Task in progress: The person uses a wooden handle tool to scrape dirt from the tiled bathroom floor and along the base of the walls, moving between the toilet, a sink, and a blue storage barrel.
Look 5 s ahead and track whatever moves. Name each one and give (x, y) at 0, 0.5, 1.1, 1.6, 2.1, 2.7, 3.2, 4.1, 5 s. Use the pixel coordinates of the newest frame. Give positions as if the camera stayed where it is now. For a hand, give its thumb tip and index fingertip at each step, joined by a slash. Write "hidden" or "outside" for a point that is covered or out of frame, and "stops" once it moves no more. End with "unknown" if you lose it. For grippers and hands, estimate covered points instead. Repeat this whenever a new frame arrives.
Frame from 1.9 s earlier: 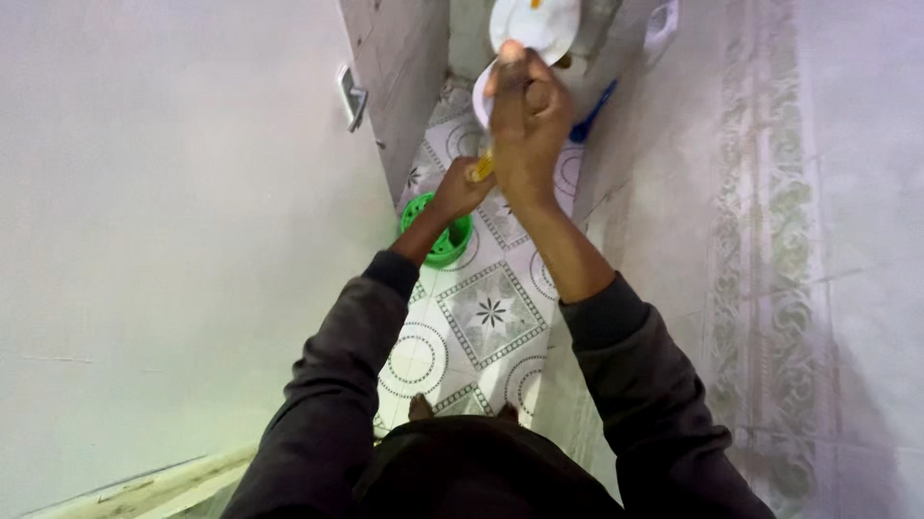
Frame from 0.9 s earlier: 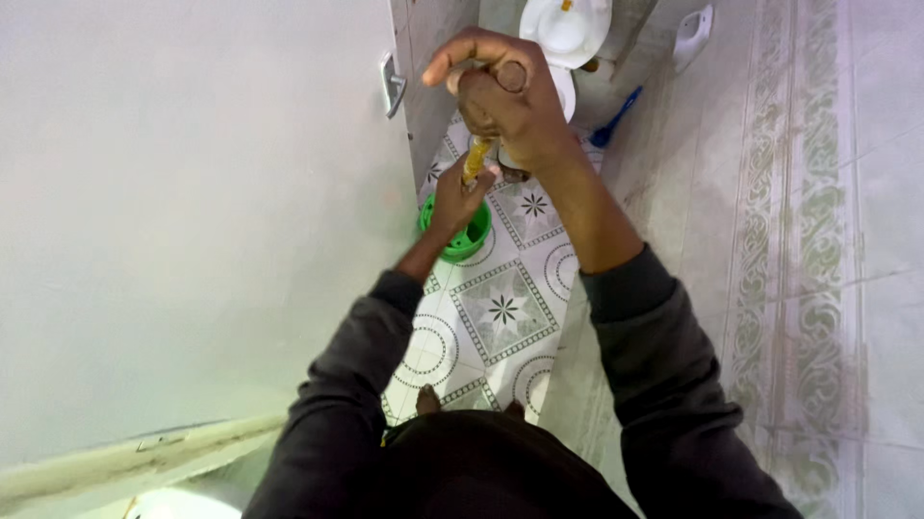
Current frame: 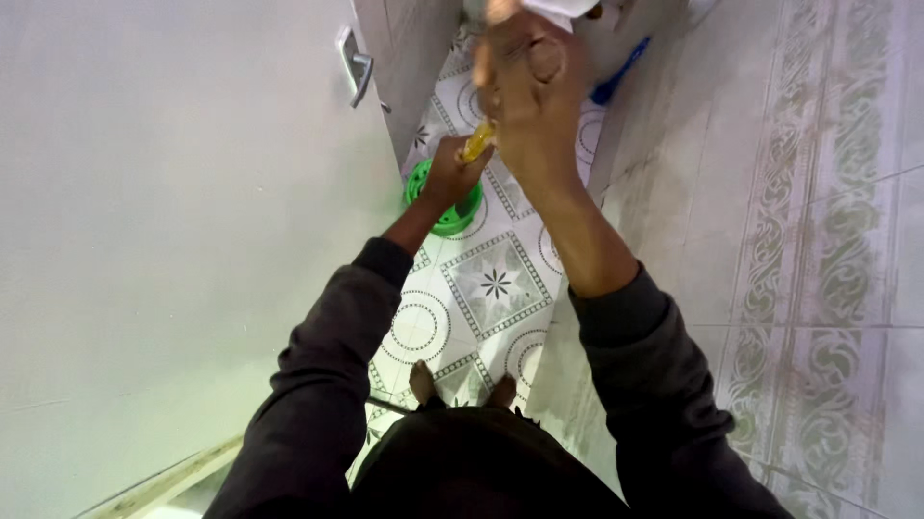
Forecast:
string mop with yellow wooden handle: (474, 147) (464, 135) (442, 96) (459, 133) (432, 146) (439, 144) (448, 150) (438, 120) (478, 107)
left hand: (493, 149)/(480, 159) (484, 132)/(474, 140) (461, 90)/(464, 100) (494, 124)/(476, 151) (462, 140)/(463, 134) (458, 146)/(451, 147) (468, 144)/(461, 150) (466, 114)/(461, 115) (499, 108)/(493, 95)
right hand: (502, 38)/(493, 79) outside/(481, 56) outside (405, 63)/(349, 30) (370, 100)/(381, 113) (430, 43)/(448, 86) (451, 49)/(456, 101) outside/(420, 22) outside

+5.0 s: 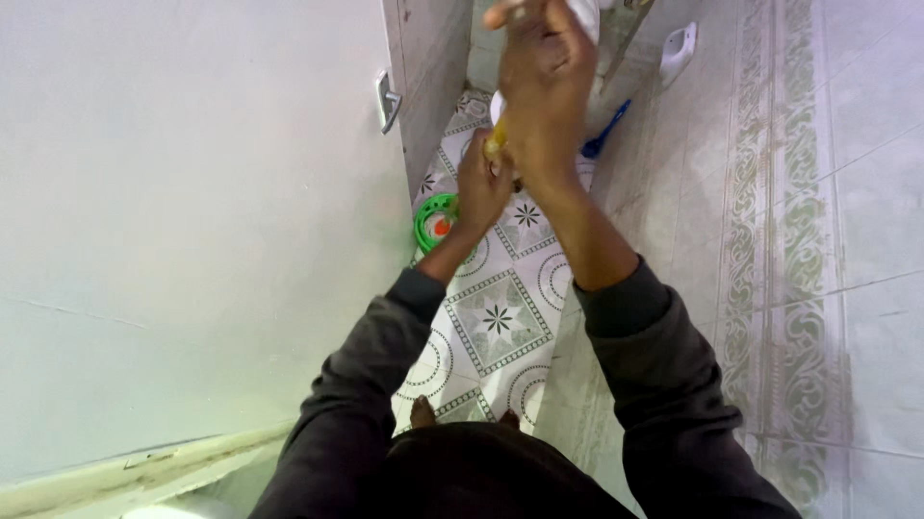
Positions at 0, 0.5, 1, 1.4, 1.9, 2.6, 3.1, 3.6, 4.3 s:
string mop with yellow wooden handle: (495, 143) (493, 149) (480, 163) (474, 173) (475, 177) (462, 176) (463, 166) (468, 168) (460, 179)
left hand: (508, 148)/(501, 138) (520, 149)/(509, 163) (499, 150)/(495, 154) (487, 160)/(489, 169) (502, 185)/(502, 180) (473, 177)/(465, 157) (476, 158)/(469, 174) (486, 171)/(478, 185) (478, 178)/(483, 173)
right hand: (520, 13)/(500, 37) (489, 55)/(490, 83) (477, 83)/(475, 111) (452, 106)/(475, 143) (512, 69)/(501, 120) (456, 60)/(445, 97) (444, 90)/(474, 125) (482, 61)/(495, 93) (475, 76)/(464, 102)

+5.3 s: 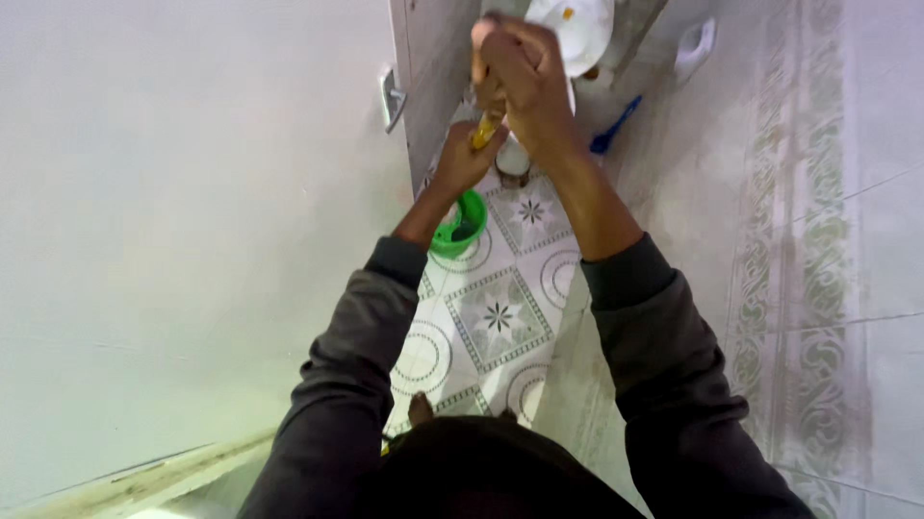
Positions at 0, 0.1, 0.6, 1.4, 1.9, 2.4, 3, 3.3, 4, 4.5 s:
string mop with yellow wooden handle: (482, 136) (482, 135) (493, 157) (512, 158) (565, 132) (538, 215) (538, 256) (539, 239) (533, 242) (511, 249)
left hand: (506, 129)/(489, 143) (506, 130)/(495, 138) (519, 168)/(516, 172) (527, 146)/(519, 152) (576, 119)/(583, 114) (564, 226)/(564, 206) (553, 276)/(554, 268) (554, 248)/(548, 246) (547, 249)/(541, 251) (521, 245)/(520, 244)
right hand: (482, 35)/(484, 78) (497, 31)/(485, 67) (532, 66)/(538, 83) (544, 66)/(524, 114) (608, 28)/(606, 100) (551, 193)/(551, 214) (551, 224)/(549, 239) (565, 192)/(560, 197) (545, 170)/(540, 174) (502, 178)/(492, 194)

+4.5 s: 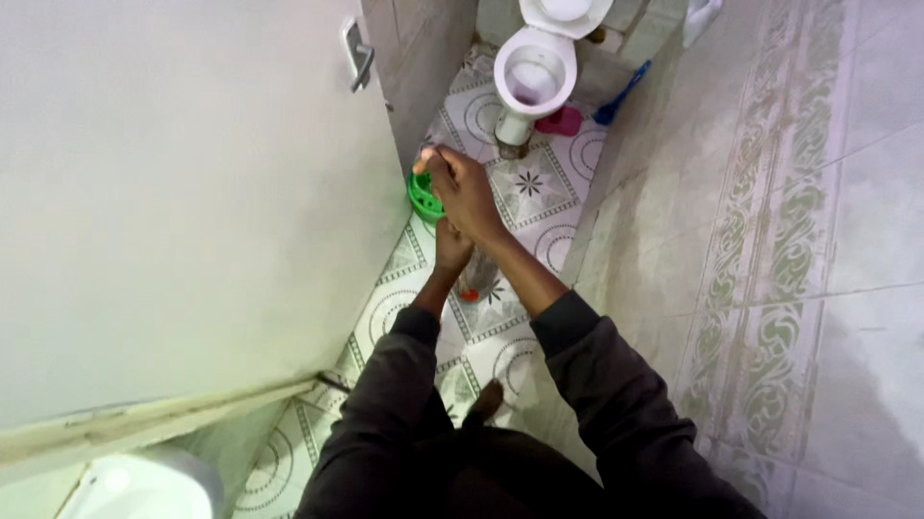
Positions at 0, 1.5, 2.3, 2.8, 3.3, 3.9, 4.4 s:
string mop with yellow wooden handle: (456, 231) (421, 248) (371, 420) outside outside outside outside
left hand: (477, 221)/(476, 219) (449, 247)/(443, 241) (420, 391)/(415, 387) outside/(266, 517) outside outside outside
right hand: (428, 155)/(421, 174) (397, 183)/(398, 201) (299, 390)/(312, 399) outside outside outside outside

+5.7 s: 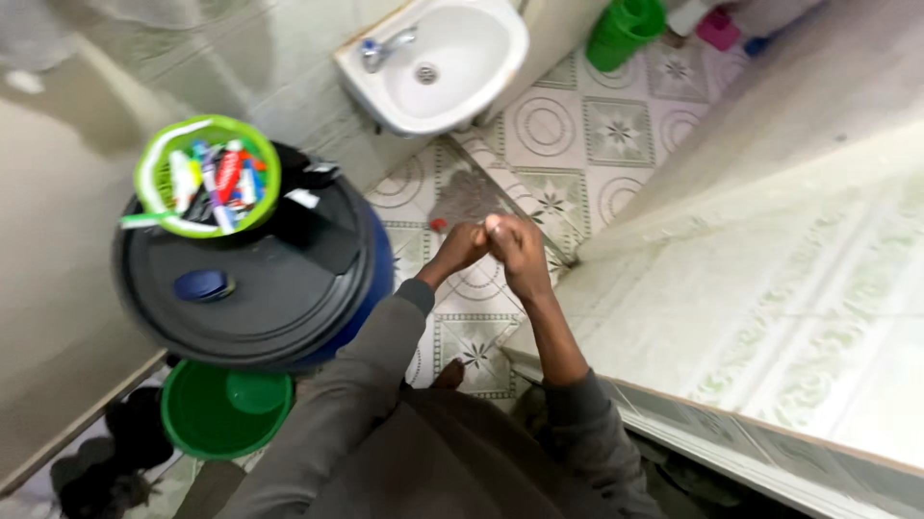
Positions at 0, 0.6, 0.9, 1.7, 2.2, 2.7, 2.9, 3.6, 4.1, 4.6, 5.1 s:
string mop with yellow wooden handle: (481, 238) (509, 244) (491, 198) (454, 126) (422, 103) (411, 105) (433, 138) (452, 165) (450, 168) (367, 136) (359, 145)
left hand: (495, 239)/(489, 239) (510, 259)/(507, 256) (497, 217)/(483, 214) (464, 155)/(455, 137) (342, 206)/(314, 184) (433, 162)/(405, 133) (451, 159)/(441, 158) (464, 188)/(461, 187) (475, 183)/(468, 191) (399, 192)/(386, 175) (332, 214)/(309, 208)
right hand: (493, 222)/(485, 243) (561, 218)/(543, 228) (531, 162)/(513, 175) (462, 33)/(453, 50) (443, 17)/(435, 37) (421, 24)/(417, 43) (419, 48)/(417, 69) (500, 90)/(489, 98) (452, 75)/(443, 95) (352, 73)/(353, 88) (343, 79)/(350, 97)

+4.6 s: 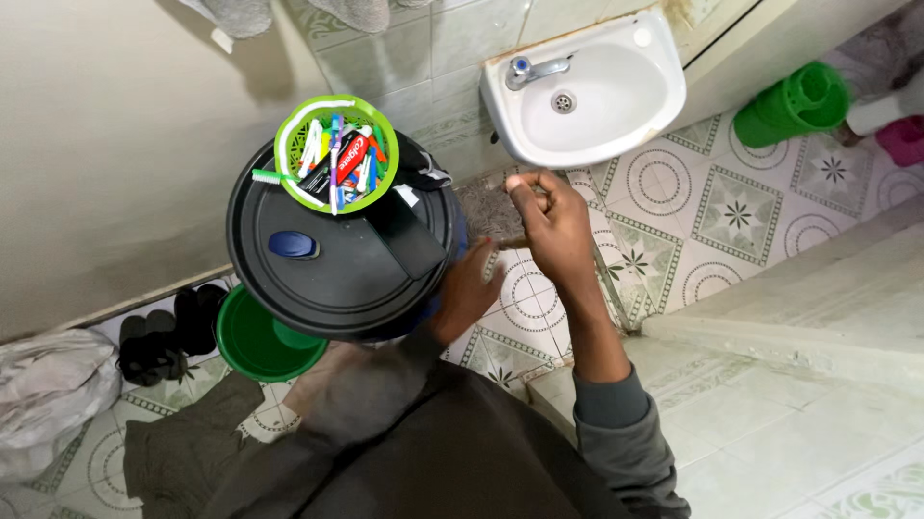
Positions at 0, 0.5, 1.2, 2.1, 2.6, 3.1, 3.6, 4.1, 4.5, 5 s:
string mop with yellow wooden handle: (508, 244) (499, 253) (523, 255) (602, 261) (599, 211) (598, 193) (631, 191) (575, 246) (540, 228) (528, 213)
left hand: (502, 265)/(494, 243) (433, 272)/(413, 259) (525, 236)/(515, 242) (589, 243)/(577, 249) (615, 202)/(609, 200) (629, 190)/(626, 176) (647, 192)/(630, 196) (540, 235)/(538, 214) (445, 267)/(417, 237) (439, 225)/(381, 210)
right hand: (516, 183)/(508, 189) (507, 191)/(504, 201) (551, 212)/(535, 222) (658, 242)/(639, 240) (641, 191)/(629, 188) (625, 151)/(620, 156) (677, 121)/(671, 136) (562, 153)/(561, 159) (554, 131)/(554, 141) (547, 112)/(546, 128)

